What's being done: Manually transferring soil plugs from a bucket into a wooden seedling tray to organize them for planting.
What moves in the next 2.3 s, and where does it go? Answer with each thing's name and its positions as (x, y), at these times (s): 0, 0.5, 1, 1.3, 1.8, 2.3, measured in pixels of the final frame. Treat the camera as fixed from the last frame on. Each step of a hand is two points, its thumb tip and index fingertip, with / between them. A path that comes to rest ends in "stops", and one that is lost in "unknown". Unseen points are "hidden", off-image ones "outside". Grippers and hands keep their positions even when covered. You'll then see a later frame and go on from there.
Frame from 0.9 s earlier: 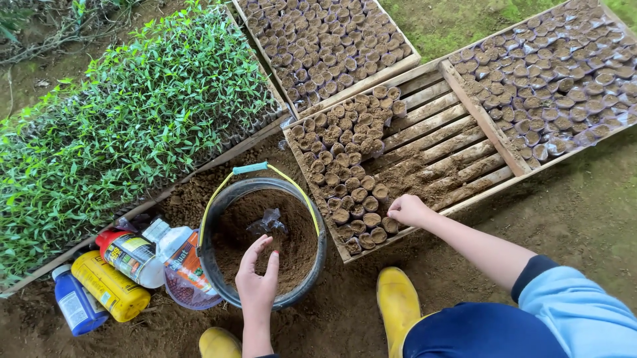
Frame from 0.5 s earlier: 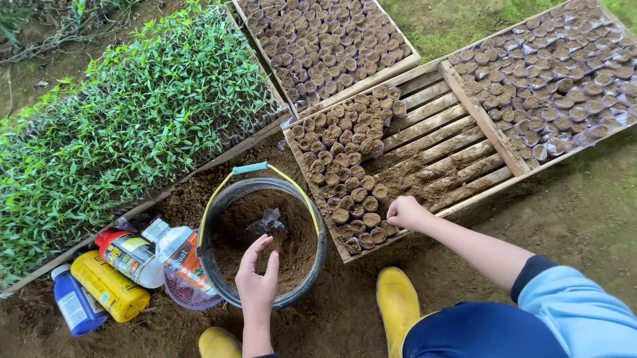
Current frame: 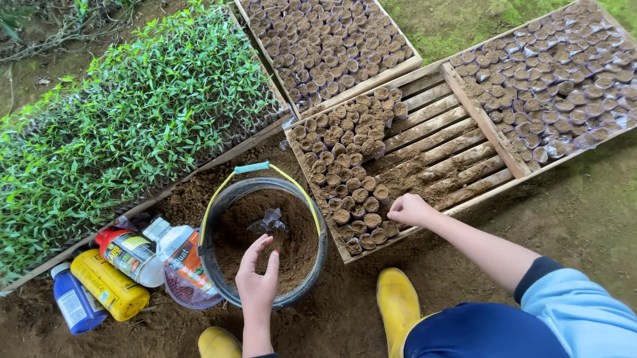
small clear purple plastic seedling bag: (274, 221) (274, 221) (274, 221) (274, 221) (258, 246) (255, 249)
left hand: (274, 254)/(271, 239) (246, 255)/(240, 241) (252, 254)/(245, 239) (248, 258)/(243, 244) (262, 254)/(255, 248) (260, 256)/(258, 255)
right hand: (388, 214)/(389, 219) (307, 229)/(312, 227) (290, 234)/(291, 232) (291, 228)/(294, 224) (277, 244)/(283, 248) (282, 245)/(280, 245)

